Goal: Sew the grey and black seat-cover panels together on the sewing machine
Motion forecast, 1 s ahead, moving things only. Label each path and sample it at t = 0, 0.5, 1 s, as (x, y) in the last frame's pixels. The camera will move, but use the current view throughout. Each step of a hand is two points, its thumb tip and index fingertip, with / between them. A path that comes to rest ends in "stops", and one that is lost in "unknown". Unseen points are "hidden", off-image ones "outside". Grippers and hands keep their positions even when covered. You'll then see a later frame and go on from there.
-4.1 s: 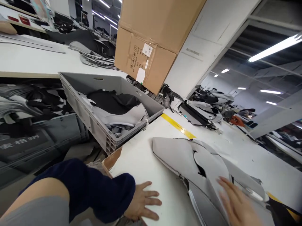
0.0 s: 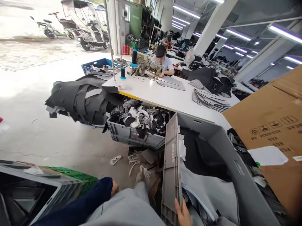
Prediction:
right hand: (179, 198)/(175, 190) (171, 160)/(175, 150) (151, 127)/(152, 125)

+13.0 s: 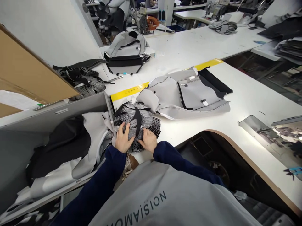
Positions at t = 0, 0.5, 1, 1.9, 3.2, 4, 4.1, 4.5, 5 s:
tied bundle of grey and black fabric pieces: (137, 124) (138, 125) (139, 125) (136, 126) (150, 137) (148, 149) (141, 147) (140, 147) (137, 132)
left hand: (134, 135)/(129, 123) (136, 137)/(132, 125) (136, 137)/(134, 125) (137, 143)/(136, 134) (163, 147)/(162, 139) (163, 147)/(163, 141) (154, 145)/(154, 139) (164, 147)/(163, 142) (152, 146)/(151, 139)
right hand: (138, 140)/(142, 129) (141, 141)/(144, 128) (141, 140)/(144, 128) (144, 139)/(143, 134) (167, 138)/(162, 133) (156, 149)/(150, 147) (160, 155)/(155, 156) (132, 126)/(127, 123) (160, 135)/(155, 126)

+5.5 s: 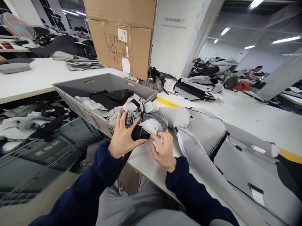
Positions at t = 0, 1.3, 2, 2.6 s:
tied bundle of grey and black fabric pieces: (141, 124) (141, 129) (140, 132) (136, 135)
left hand: (142, 137)/(137, 119) (133, 132)/(136, 125) (135, 140)/(132, 132) (134, 142)/(132, 134)
right hand: (152, 142)/(151, 134) (152, 132)/(142, 130) (133, 132)/(140, 134) (141, 128)/(146, 134)

